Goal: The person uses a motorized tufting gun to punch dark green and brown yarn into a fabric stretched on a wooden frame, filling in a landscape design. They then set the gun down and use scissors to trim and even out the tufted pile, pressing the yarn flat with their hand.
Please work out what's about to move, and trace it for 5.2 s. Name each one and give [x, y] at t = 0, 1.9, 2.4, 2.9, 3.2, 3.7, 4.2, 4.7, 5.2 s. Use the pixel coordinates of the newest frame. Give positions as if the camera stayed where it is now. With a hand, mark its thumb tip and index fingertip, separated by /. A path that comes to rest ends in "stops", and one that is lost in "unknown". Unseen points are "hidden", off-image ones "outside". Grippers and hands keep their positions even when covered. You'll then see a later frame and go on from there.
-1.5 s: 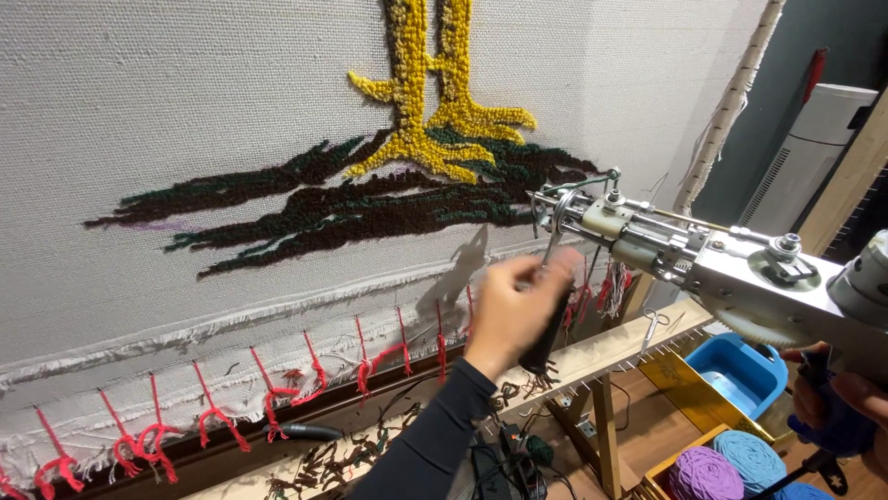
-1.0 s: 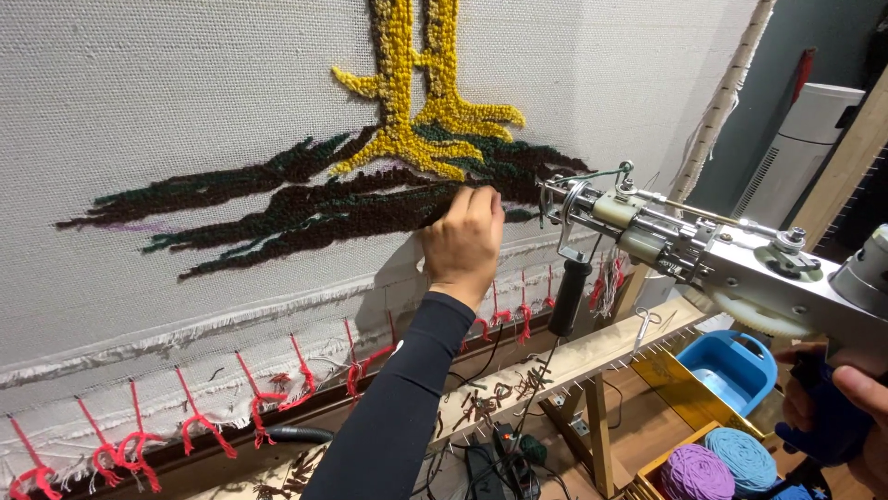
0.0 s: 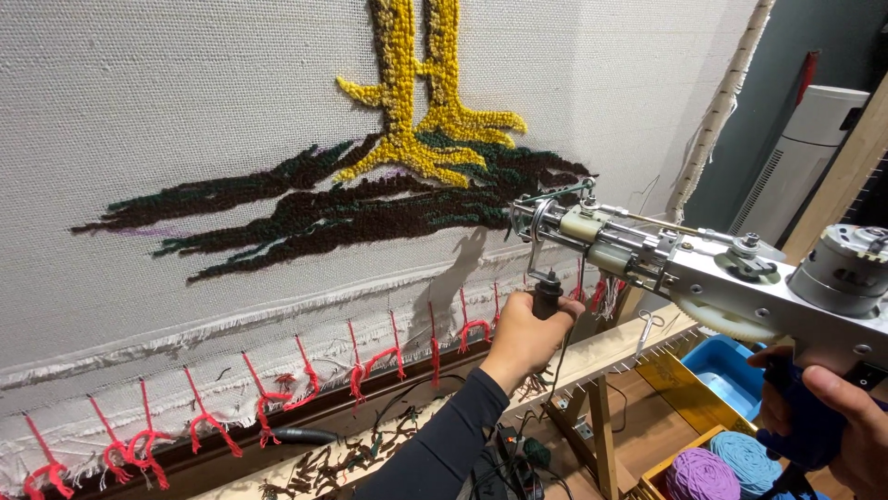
silver tufting gun with blue handle: [708, 278] [640, 261] [639, 259] [734, 269] [759, 255] [754, 262] [752, 262] [719, 271] [714, 270]
left hand: [570, 313]/[579, 310] [550, 273]/[536, 275] [548, 269]/[537, 267] [581, 299]/[592, 296] [606, 292]/[613, 296] [502, 209]/[485, 196] [548, 275]/[527, 273] [577, 290]/[583, 287] [574, 306]/[572, 312]

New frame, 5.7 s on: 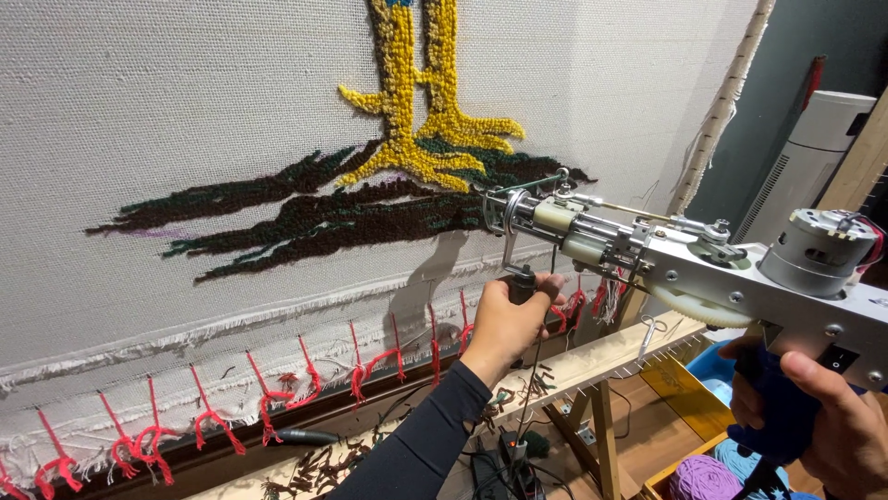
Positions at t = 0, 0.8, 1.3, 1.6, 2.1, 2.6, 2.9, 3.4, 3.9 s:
silver tufting gun with blue handle: [687, 271] [675, 270] [674, 269] [671, 271] [681, 273] [683, 273] [677, 274] [672, 271] [667, 268]
left hand: [559, 279]/[559, 284] [556, 281]/[550, 286] [546, 284]/[539, 294] [545, 293]/[543, 304] [550, 290]/[555, 294] [546, 301]/[549, 308] [542, 309]/[542, 315] [552, 299]/[543, 315] [554, 295]/[545, 308]

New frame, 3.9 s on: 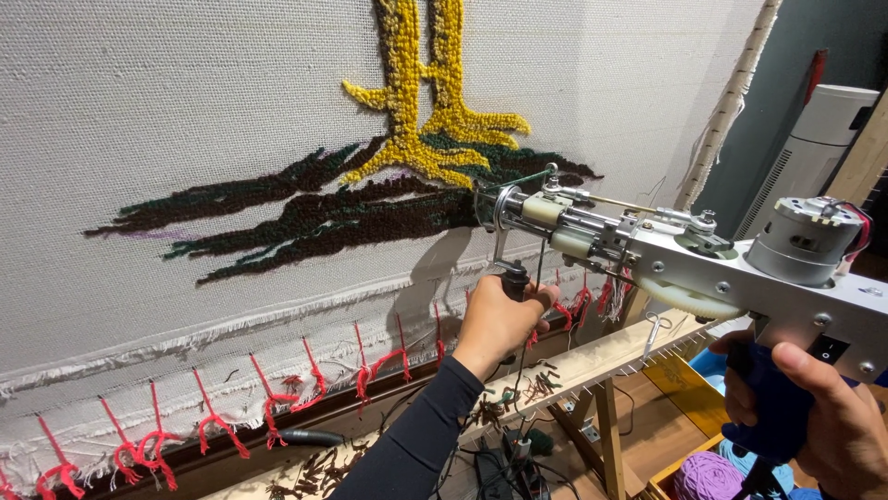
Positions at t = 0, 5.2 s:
silver tufting gun with blue handle: [669, 264] [585, 239]
left hand: [555, 292]/[545, 305] [452, 254]/[441, 280]

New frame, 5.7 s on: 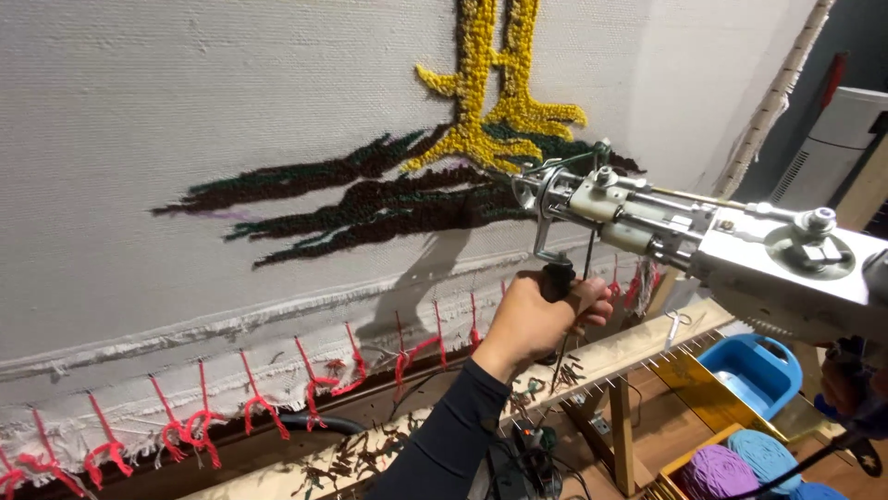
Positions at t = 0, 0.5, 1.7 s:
silver tufting gun with blue handle: [742, 264] [795, 237] [738, 253]
left hand: [594, 281]/[603, 287] [633, 270]/[635, 263] [590, 291]/[584, 299]

